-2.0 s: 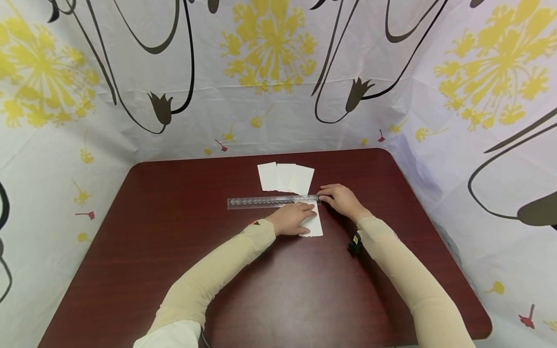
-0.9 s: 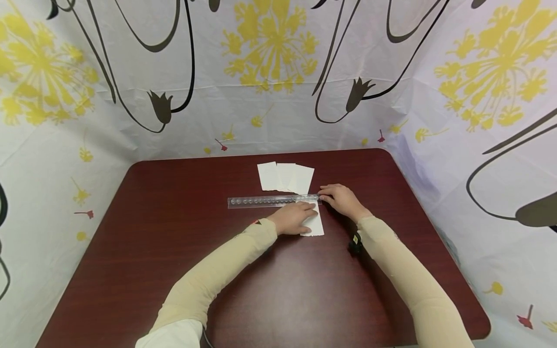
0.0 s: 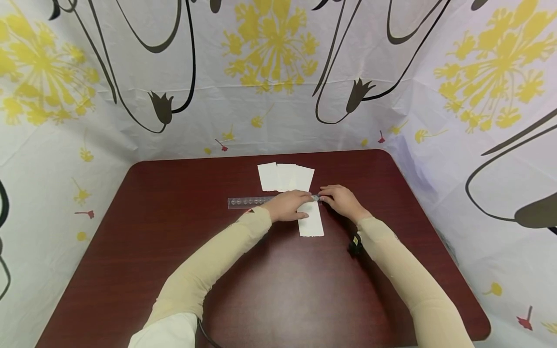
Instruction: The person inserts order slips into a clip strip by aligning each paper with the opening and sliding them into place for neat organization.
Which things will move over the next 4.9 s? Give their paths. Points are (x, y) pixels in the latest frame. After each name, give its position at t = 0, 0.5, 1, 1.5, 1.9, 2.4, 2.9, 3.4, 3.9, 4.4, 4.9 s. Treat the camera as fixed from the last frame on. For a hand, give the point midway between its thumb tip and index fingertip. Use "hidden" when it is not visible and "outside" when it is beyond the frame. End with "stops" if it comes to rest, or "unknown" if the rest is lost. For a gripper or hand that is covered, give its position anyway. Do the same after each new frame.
left hand: (316, 208) (301, 188) (284, 174) (274, 172) (270, 174) (267, 173) stops

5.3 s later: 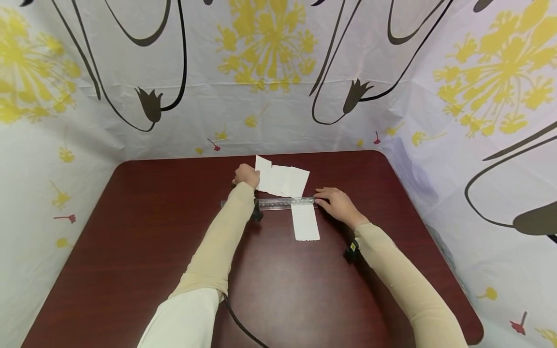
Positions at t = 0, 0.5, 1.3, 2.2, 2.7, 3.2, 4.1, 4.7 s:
white paper order slip: (264, 172) (263, 167) (259, 167) (237, 175) (227, 183) (218, 194) (205, 212) (207, 221)
left hand: (262, 172) (260, 167) (255, 166) (232, 176) (221, 184) (211, 194) (199, 213) (202, 221)

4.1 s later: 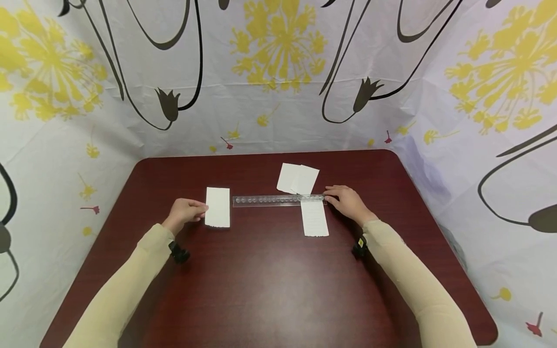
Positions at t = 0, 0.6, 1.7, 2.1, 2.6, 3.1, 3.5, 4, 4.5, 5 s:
white paper order slip: (218, 207) (220, 216) (226, 218) (229, 217) (233, 217) (235, 218) stops
left hand: (212, 208) (215, 216) (220, 217) (223, 216) (227, 215) (229, 215) (230, 215) (230, 215) (232, 215) (233, 210)

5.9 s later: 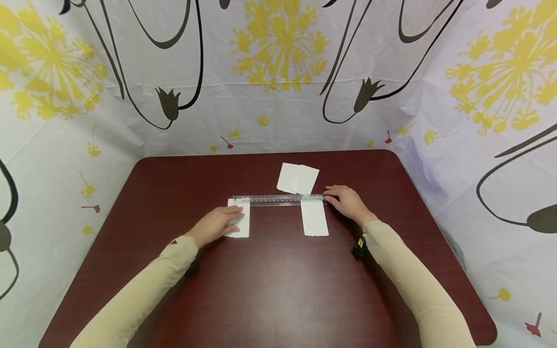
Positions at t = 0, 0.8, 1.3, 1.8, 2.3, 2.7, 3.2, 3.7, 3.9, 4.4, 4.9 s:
white paper order slip: (239, 218) (243, 218) (245, 218) (249, 217) (251, 218) (252, 218) (257, 218) (258, 218) (259, 218) (261, 217) (265, 217)
left hand: (247, 222) (252, 222) (253, 222) (258, 222) (259, 222) (261, 222) (266, 222) unknown

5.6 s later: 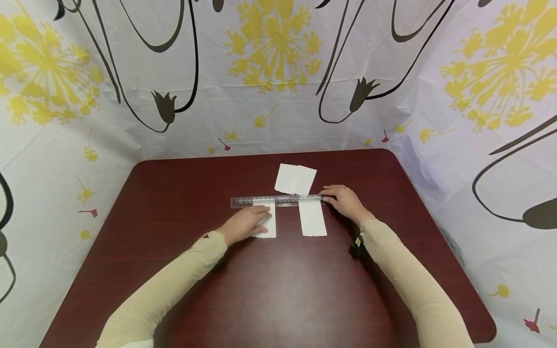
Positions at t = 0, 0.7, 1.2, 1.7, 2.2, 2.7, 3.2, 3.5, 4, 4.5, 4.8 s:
white paper order slip: (265, 218) (267, 219) (268, 219) (268, 219) (267, 218) (268, 219) (267, 219) (268, 218) (274, 218) (278, 218) (283, 218)
left hand: (274, 223) (277, 223) (279, 222) (278, 223) (275, 225) (278, 224) (275, 223) (276, 223) (283, 223) (287, 223) (292, 222)

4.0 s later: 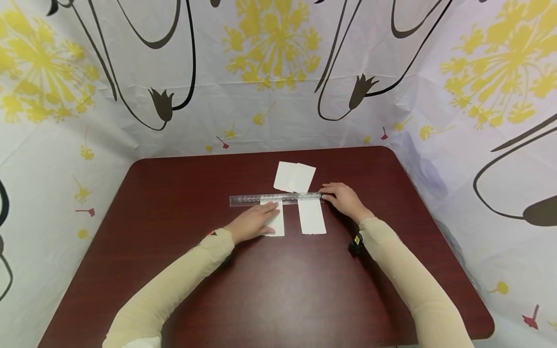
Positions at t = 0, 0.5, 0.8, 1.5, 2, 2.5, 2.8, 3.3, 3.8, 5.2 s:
white paper order slip: (273, 217) (277, 217) (282, 217) (287, 216) (291, 216) (291, 216) (291, 216) hidden hidden (290, 215)
left hand: (282, 221) (287, 221) (291, 220) (296, 220) (302, 222) unknown

